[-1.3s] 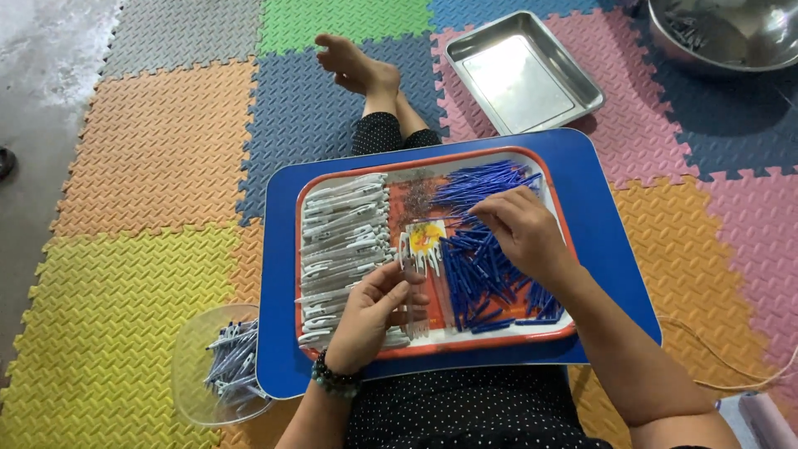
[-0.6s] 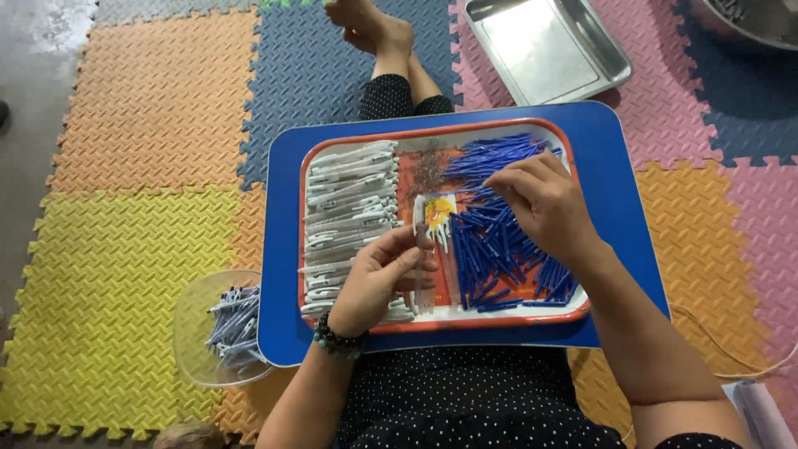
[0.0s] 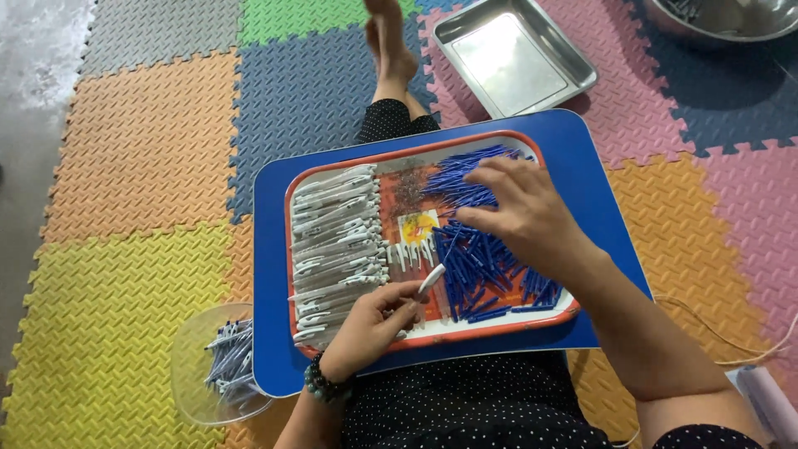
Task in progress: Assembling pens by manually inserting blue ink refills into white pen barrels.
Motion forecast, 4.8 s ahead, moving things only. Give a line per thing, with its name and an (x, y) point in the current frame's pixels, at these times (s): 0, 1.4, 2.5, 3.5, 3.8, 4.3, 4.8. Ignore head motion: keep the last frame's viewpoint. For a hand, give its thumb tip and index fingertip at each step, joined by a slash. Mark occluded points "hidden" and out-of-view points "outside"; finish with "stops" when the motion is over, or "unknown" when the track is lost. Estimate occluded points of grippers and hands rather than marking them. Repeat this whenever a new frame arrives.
white and clear pen barrel: (423, 291) (429, 294) (426, 286) (205, 333) hidden hidden hidden
left hand: (415, 309)/(427, 288) (427, 313)/(435, 285) (420, 307)/(427, 288) (206, 352)/(203, 343) (225, 332)/(214, 321) (345, 282)/(342, 265) (432, 267)/(416, 244)
right hand: (475, 213)/(463, 208) (459, 250)/(459, 230) (450, 257)/(444, 254) (436, 217)/(432, 208) (423, 224)/(431, 216) (446, 222)/(428, 201) (441, 220)/(426, 206)

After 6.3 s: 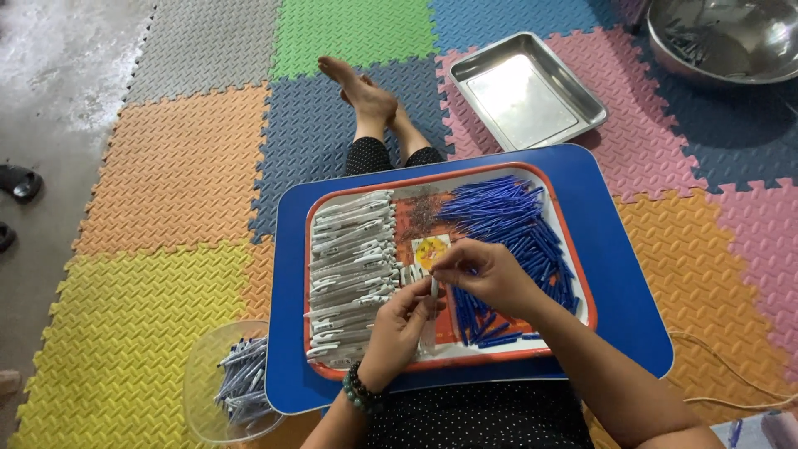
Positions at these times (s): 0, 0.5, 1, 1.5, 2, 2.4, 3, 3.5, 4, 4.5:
white and clear pen barrel: (431, 307) (440, 315) (439, 309) (443, 315) (446, 318) (438, 313) (438, 301) stops
thin blue ink refill: hidden hidden (476, 256) (478, 269) (466, 280) hidden hidden hidden hidden hidden
short blue pen plunger: hidden hidden hidden hidden hidden hidden (458, 252) (454, 256) (454, 260) (453, 268)
left hand: (429, 307)/(435, 277) (440, 327)/(439, 296) (442, 324)/(438, 292) (442, 328)/(444, 297) (444, 329)/(447, 300) (440, 327)/(438, 296) (439, 321)/(439, 290) (435, 324)/(438, 293) (433, 328)/(441, 301) (433, 326)/(443, 306)
right hand: (441, 281)/(436, 270) (509, 223)/(502, 216) (514, 237)/(511, 232) (507, 256)/(504, 243) (481, 265)/(482, 248) (477, 249)/(479, 242) (469, 269)/(453, 236) (458, 278)/(451, 240) (461, 260)/(454, 248) (458, 266)/(452, 264)

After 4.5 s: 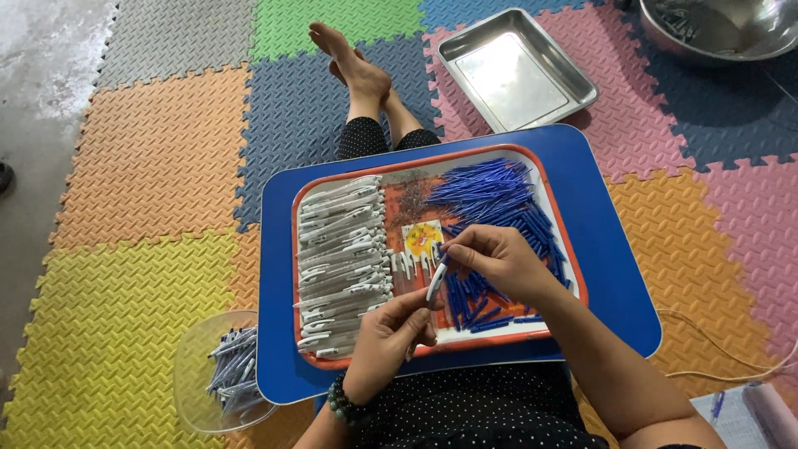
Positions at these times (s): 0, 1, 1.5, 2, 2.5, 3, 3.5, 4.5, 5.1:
white and clear pen barrel: (430, 294) (240, 291) (232, 411) stops
white and clear pen barrel: hidden hidden hidden hidden (419, 276) (410, 257) (427, 277) (435, 292) (433, 301)
left hand: (427, 315)/(437, 296) (252, 314)/(246, 294) (318, 304)/(315, 279) (433, 294)/(421, 268) (422, 291)/(424, 274) (418, 274)/(417, 257) (429, 292)/(433, 269) (434, 308)/(443, 291) (438, 313)/(440, 292)
right hand: (452, 255)/(446, 253) (467, 222)/(463, 213) (432, 232)/(434, 225) (446, 230)/(442, 218) (445, 238)/(446, 233) (438, 263)/(436, 258) (446, 236)/(447, 225) (470, 241)/(464, 234) (504, 195)/(506, 188)

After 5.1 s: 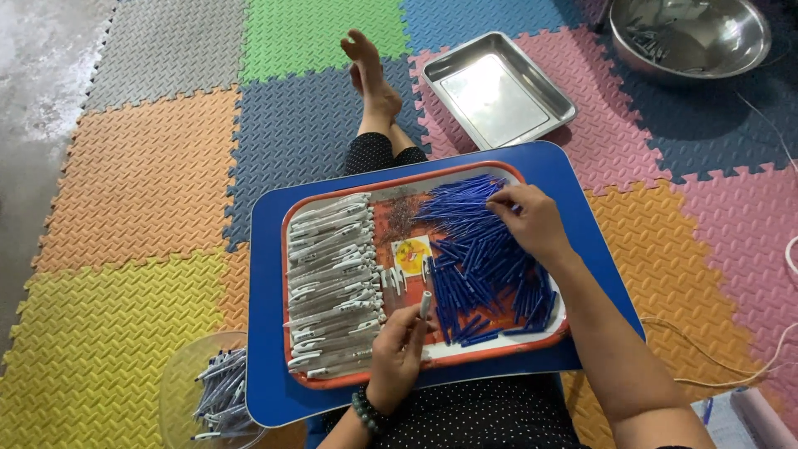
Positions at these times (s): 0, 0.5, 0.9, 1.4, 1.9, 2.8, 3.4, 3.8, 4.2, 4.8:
white and clear pen barrel: (423, 314) (426, 316) (428, 316) (427, 317) (426, 317) (419, 304) (429, 312) (425, 308) (421, 298) (409, 291)
thin blue ink refill: (471, 216) (455, 266) (453, 271) (450, 270) hidden hidden hidden hidden hidden hidden
left hand: (428, 326)/(430, 305) (427, 327)/(430, 303) (427, 327)/(431, 303) (427, 328)/(432, 307) (426, 329)/(429, 305) (417, 323)/(421, 296) (425, 339)/(432, 317) (416, 335)/(429, 318) (416, 326)/(423, 306) (404, 320)/(412, 304)
right hand: (490, 208)/(491, 201) (485, 237)/(486, 226) (474, 247)/(474, 235) (472, 248)/(472, 237) (455, 245)/(452, 239) (451, 280)/(444, 274) (457, 259)/(445, 251) (453, 264)/(443, 261) (441, 266)/(430, 263) (432, 263)/(421, 261)

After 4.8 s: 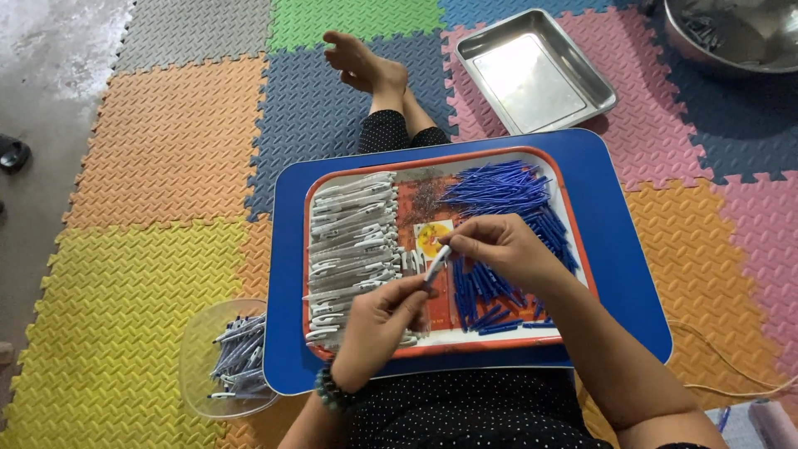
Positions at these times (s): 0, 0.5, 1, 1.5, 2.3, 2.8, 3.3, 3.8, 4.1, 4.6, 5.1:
white and clear pen barrel: hidden hidden hidden (402, 279) (436, 303) (439, 302) (441, 302) (444, 304) (439, 301) stops
thin blue ink refill: hidden hidden hidden hidden hidden hidden hidden hidden hidden (497, 207) (474, 262)
left hand: (423, 302)/(432, 286) (229, 326)/(210, 310) (434, 282)/(427, 258) (417, 296)/(411, 267) (443, 316)/(440, 295) (447, 317)/(445, 292) (449, 316)/(446, 293) (452, 317)/(452, 291) (447, 316)/(443, 290) stops
right hand: (455, 247)/(444, 244) (442, 250)/(458, 237) (439, 246)/(454, 242) (448, 284)/(438, 280) (442, 290)/(439, 281) (442, 286)/(439, 276) (446, 289)/(443, 277) (457, 291)/(452, 285) (521, 205)/(513, 191) (520, 211)/(519, 201) (510, 262)/(511, 249)

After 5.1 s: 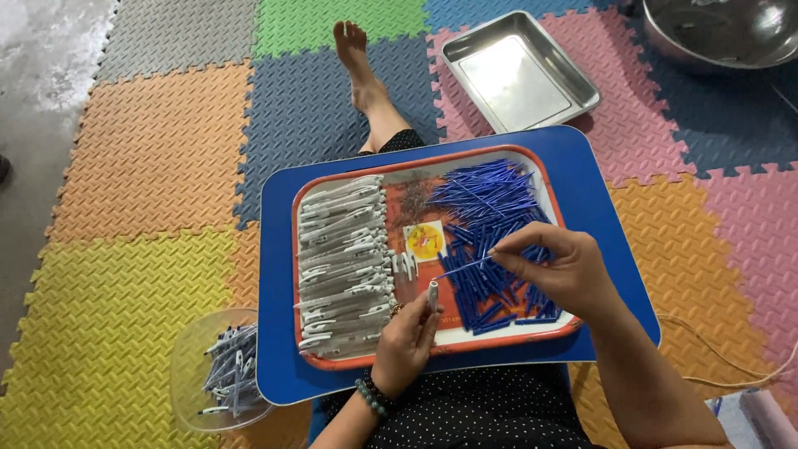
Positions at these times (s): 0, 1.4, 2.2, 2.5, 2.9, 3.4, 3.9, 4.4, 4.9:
white and clear pen barrel: (431, 302) (415, 282) (420, 276) (418, 279) (422, 283) (420, 280) (419, 276) (421, 280) (420, 283)
short blue pen plunger: hidden hidden (422, 223) (444, 210) (442, 233) (445, 242) (443, 247) hidden hidden
left hand: (437, 318)/(431, 289) (428, 309)/(421, 275) (415, 284)/(419, 264) (418, 293)/(418, 270) (424, 303)/(426, 278) (413, 303)/(419, 278) (408, 300)/(413, 277) (411, 304)/(418, 283) (408, 308)/(417, 289)
right hand: (500, 265)/(500, 252) (488, 248)/(486, 246) (429, 228)/(416, 219) (442, 225)/(442, 186) (446, 240)/(444, 211) (455, 239)/(445, 219) (451, 246)/(444, 241) (445, 252)/(445, 250) (445, 259)/(445, 256)

